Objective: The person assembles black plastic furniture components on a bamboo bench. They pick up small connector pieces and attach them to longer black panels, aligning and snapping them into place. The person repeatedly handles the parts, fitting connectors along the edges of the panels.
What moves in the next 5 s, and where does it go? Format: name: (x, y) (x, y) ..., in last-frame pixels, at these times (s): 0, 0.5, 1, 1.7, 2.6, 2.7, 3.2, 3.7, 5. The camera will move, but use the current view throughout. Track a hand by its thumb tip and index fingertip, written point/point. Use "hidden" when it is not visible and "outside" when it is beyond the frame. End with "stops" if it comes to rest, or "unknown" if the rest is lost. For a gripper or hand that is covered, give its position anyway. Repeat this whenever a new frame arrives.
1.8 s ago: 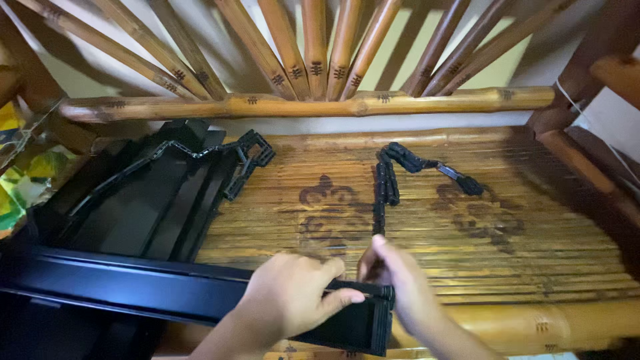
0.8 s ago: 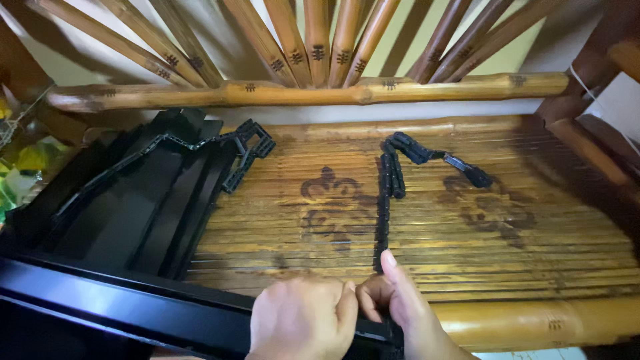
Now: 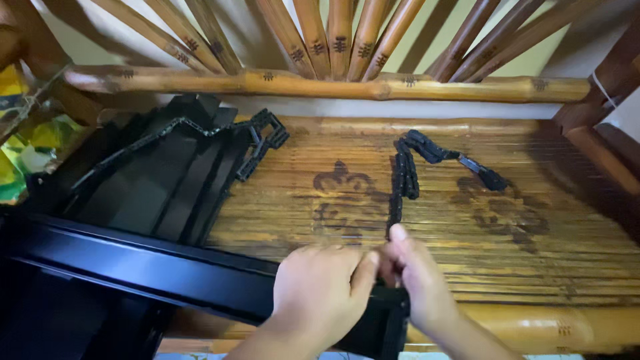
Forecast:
black slatted panel assembly: (195, 280) (198, 268) (197, 281) (190, 280) (187, 303) (187, 303) (187, 301) (193, 311) (176, 328)
left hand: (376, 258)/(357, 275) (356, 279)/(328, 266) (376, 273)/(348, 252) (375, 267)/(335, 260) (375, 274)/(328, 280) (375, 277)/(330, 280) (384, 276)/(342, 273) (378, 277)/(346, 292) (363, 300)/(335, 326)
right hand: (400, 232)/(387, 278) (415, 225)/(408, 264) (400, 254)/(388, 252) (377, 278)/(364, 275) (380, 283)/(371, 294) (373, 287)/(375, 303) (403, 249)/(370, 258) (400, 236)/(402, 275) (383, 265)/(380, 303)

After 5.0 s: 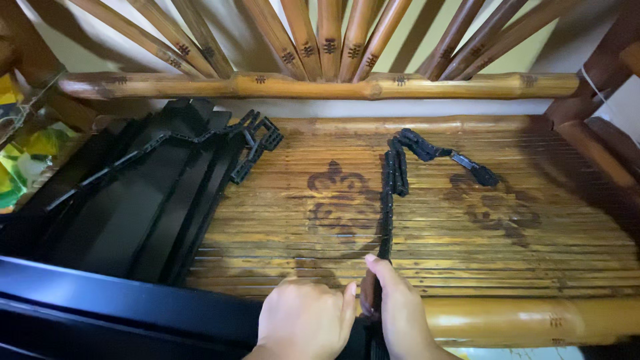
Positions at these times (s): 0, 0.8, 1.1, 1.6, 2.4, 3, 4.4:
black slatted panel assembly: (170, 325) (166, 292) (170, 306) (166, 312) (170, 314) (150, 335) (179, 334)
black connector chain: (398, 172) (392, 165) (390, 169) (391, 171) (383, 173) (382, 178) (384, 181)
left hand: (354, 293)/(327, 319) (361, 250)/(321, 264) (345, 289)/(302, 286) (352, 309)/(305, 304) (358, 300)/(308, 300) (342, 349)/(325, 347) (367, 319)/(313, 320)
right hand: (374, 259)/(372, 296) (374, 222)/(358, 241) (378, 233)/(372, 271) (391, 262)/(376, 290) (391, 215)/(369, 268) (374, 267)/(368, 322) (404, 259)/(372, 297)

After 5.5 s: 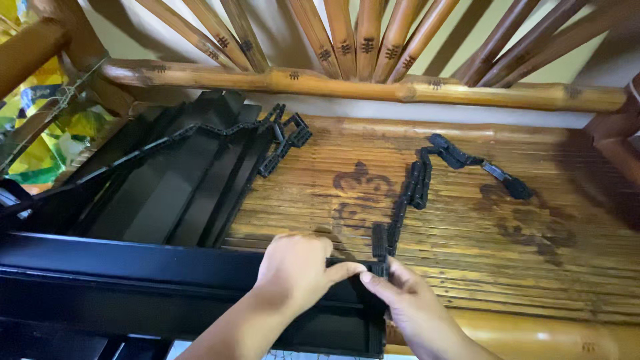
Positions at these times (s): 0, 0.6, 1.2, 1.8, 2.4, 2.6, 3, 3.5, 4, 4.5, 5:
black slatted panel assembly: (185, 295) (174, 287) (251, 270) (326, 281) (355, 295) (386, 294) (447, 296) (462, 279) (440, 271) (471, 277) (471, 277)
long black slat: hidden hidden hidden hidden hidden hidden hidden hidden hidden (197, 222) (184, 235)
black connector chain: (419, 185) (413, 182) (419, 179) (444, 171) (455, 174) (469, 176) (501, 186) (504, 186) (507, 178) stops
black connector chain: (228, 131) (228, 131) (228, 131) (228, 131) (202, 137) (214, 138) (258, 158) (269, 154) (276, 139) stops
left hand: (361, 271)/(321, 268) (348, 250)/(308, 247) (303, 325)/(304, 229) (271, 300)/(262, 234) (230, 263)/(202, 252) (259, 256)/(237, 243) (283, 261)/(268, 256) (312, 260)/(299, 239) (280, 232)/(249, 200) (158, 276)/(128, 236) (157, 274)/(116, 237)
right hand: (365, 271)/(356, 257) (349, 316)/(347, 252) (434, 268)/(444, 238) (354, 274)/(359, 220) (328, 336)/(311, 252) (359, 333)/(341, 251) (429, 333)/(404, 269) (374, 350)/(350, 287) (353, 312)/(343, 271) (279, 303)/(273, 262) (238, 308)/(232, 260)

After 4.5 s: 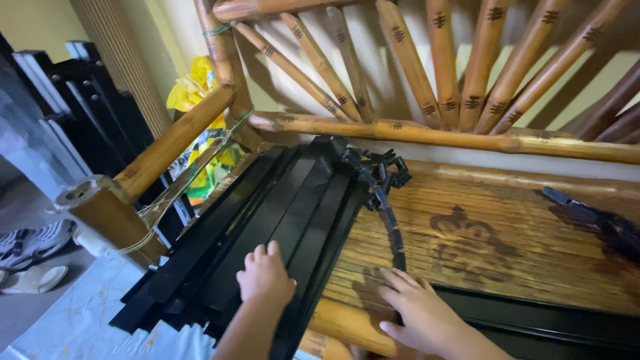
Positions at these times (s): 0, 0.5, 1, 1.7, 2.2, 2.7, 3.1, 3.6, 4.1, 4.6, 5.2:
black slatted panel assembly: (540, 325) (540, 325) (540, 325) (540, 325) (540, 325) (540, 325) (540, 325) (540, 325) (540, 325) (576, 357) outside
long black slat: (320, 245) (310, 253) (329, 248) (405, 290) (449, 288) (473, 292) (446, 271) (514, 288) (594, 310) (592, 287) (571, 286)
black connector chain: (380, 185) (380, 185) (380, 185) (380, 185) (380, 185) (380, 185) (380, 185) (380, 185) (389, 190) (388, 189) (394, 190)
left hand: (289, 282)/(273, 247) (289, 281)/(266, 246) (323, 251)/(317, 242) (431, 304)/(431, 302) (377, 233)/(370, 235) (344, 214)/(338, 226) (325, 208)/(346, 207) (409, 230)/(420, 228) (403, 271)/(381, 256) (394, 283)/(388, 271) (379, 268)/(383, 273)
right hand: (384, 328)/(379, 290) (349, 324)/(346, 282) (355, 303)/(354, 269) (407, 281)/(408, 301) (485, 347)/(459, 320) outside/(541, 349) (534, 314)/(528, 295) (470, 280)/(450, 229) (506, 292)/(505, 242) (520, 306)/(493, 259) (494, 302)/(475, 254)

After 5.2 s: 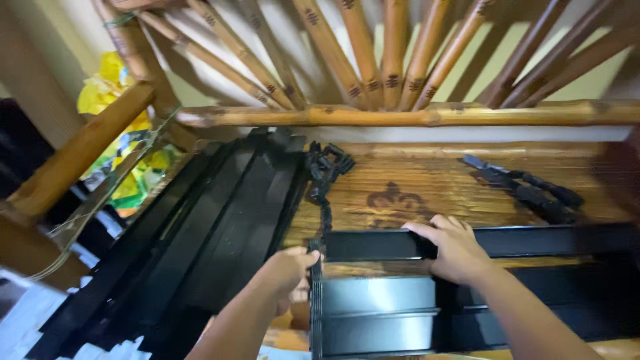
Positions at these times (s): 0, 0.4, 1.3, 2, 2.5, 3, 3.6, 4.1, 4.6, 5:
black slatted panel assembly: (485, 312) (460, 313) (474, 317) (483, 311) (464, 292) (431, 285) stops
long black slat: (485, 242) (463, 251) (472, 257) (482, 257) (452, 244) (444, 240) (461, 240) (468, 240) stops
left hand: (315, 255)/(321, 259) (296, 276)/(291, 268) (239, 280)/(248, 245) (302, 259)/(305, 263) (315, 228)/(319, 236) (322, 228)/(325, 242) (322, 236)/(331, 247) stops
right hand: (424, 269)/(404, 226) (406, 269)/(394, 228) (407, 274)/(397, 234) (414, 270)/(403, 228) (413, 267)/(395, 224) (389, 231)/(395, 227) (403, 229)/(412, 231) stops

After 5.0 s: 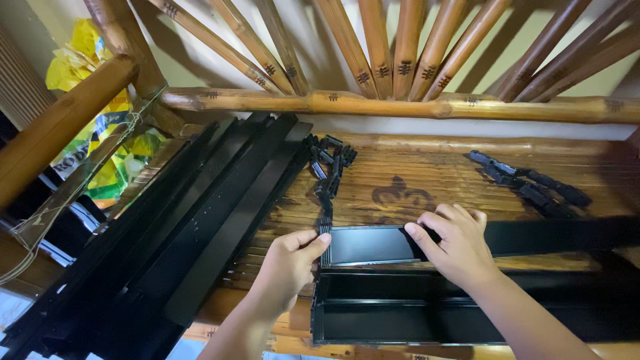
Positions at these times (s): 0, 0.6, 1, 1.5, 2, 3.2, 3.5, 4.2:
long black slat: (482, 240) (481, 255) (479, 258) (486, 260) (482, 262) (476, 262) (477, 263) (461, 255)
left hand: (326, 237)/(333, 250) (326, 241)/(328, 259) (322, 247)/(325, 254) (336, 240)/(345, 253) (333, 229)/(327, 255) (315, 221)/(343, 245) (310, 223)/(333, 251) (308, 198)/(340, 244)
right hand: (409, 230)/(420, 228) (400, 240)/(415, 245) (392, 242)/(411, 250) (363, 257)/(381, 238) (360, 283)/(380, 237) (359, 246)/(376, 254) (351, 253)/(374, 256) (388, 217)/(410, 252)

